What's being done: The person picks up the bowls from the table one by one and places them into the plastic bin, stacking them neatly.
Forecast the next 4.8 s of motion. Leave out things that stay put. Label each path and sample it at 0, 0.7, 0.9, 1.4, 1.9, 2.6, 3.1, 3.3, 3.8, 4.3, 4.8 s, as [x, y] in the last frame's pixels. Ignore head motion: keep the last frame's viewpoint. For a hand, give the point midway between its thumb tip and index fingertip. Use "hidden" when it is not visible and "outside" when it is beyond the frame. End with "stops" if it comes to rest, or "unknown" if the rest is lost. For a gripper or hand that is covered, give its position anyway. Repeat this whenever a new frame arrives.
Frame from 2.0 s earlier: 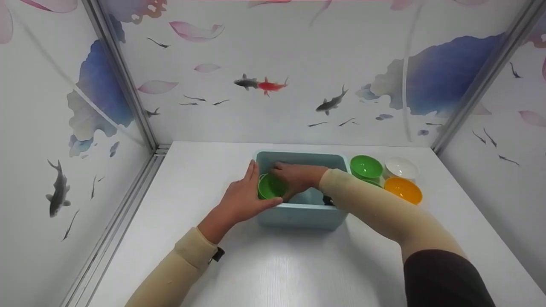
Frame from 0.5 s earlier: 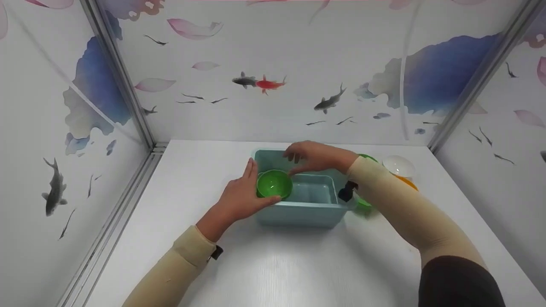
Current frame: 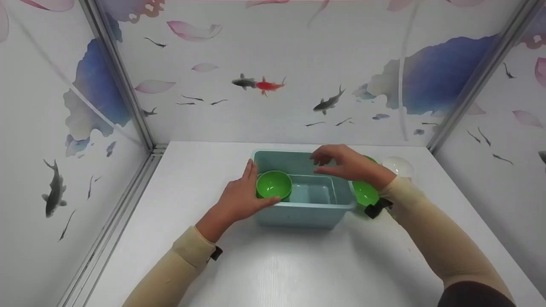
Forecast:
right hand: [315, 168] [379, 173] [388, 176] [401, 180] [405, 186] [409, 190] [405, 189] [404, 189] [402, 189] [403, 189] [408, 186]

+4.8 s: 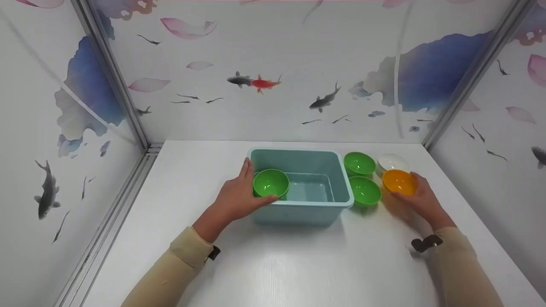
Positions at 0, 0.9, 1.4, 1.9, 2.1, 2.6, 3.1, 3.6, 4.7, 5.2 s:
orange plastic bowl: [399, 183] [395, 172] [389, 167] [380, 164] [376, 162] [367, 159] [358, 157] [343, 156] [308, 154] [297, 151]
right hand: [404, 183] [399, 170] [392, 166] [383, 162] [378, 160] [370, 157] [360, 155] [346, 156] [312, 154] [300, 152]

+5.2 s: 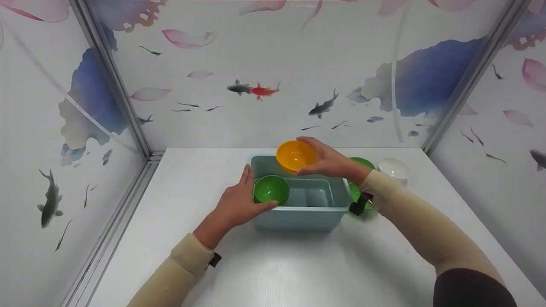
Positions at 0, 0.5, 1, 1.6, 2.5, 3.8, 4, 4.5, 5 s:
orange plastic bowl: [296, 157] [288, 153] [285, 150] [278, 156] [273, 170] [270, 184] stops
right hand: [300, 157] [291, 154] [288, 151] [281, 157] [276, 170] [272, 184] [272, 188] stops

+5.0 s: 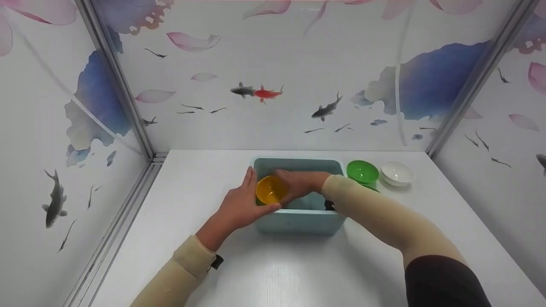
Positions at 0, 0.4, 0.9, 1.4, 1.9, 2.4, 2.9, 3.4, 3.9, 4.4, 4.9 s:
green plastic bowl: [372, 188] [372, 188] [372, 188] [372, 188] [372, 188] [372, 188] [372, 188] [366, 204] stops
right hand: [277, 194] [280, 188] [297, 168] [327, 162] [357, 169] [368, 183] [373, 193] [372, 197] [371, 198] stops

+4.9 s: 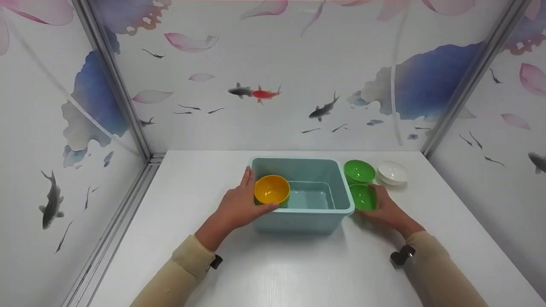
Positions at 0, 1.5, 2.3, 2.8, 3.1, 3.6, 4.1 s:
green plastic bowl: [363, 198] [366, 196] [371, 187] [371, 182] [370, 177] [366, 172] [359, 170]
right hand: [365, 198] [368, 196] [373, 187] [373, 181] [371, 177] [368, 172] [361, 170]

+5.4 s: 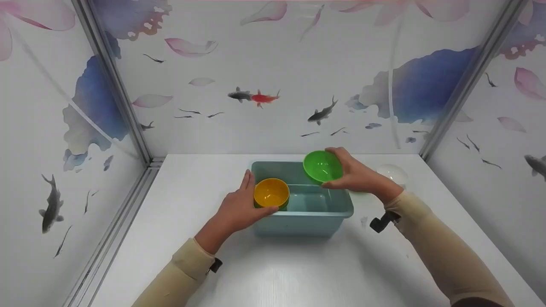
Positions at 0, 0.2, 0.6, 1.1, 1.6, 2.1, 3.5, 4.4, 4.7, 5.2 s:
green plastic bowl: [322, 167] [318, 168] [306, 170] [292, 170] [282, 169] [277, 167] [271, 184] [270, 188] stops
right hand: [328, 169] [323, 170] [311, 172] [298, 173] [288, 171] [282, 170] [275, 184] [275, 189] stops

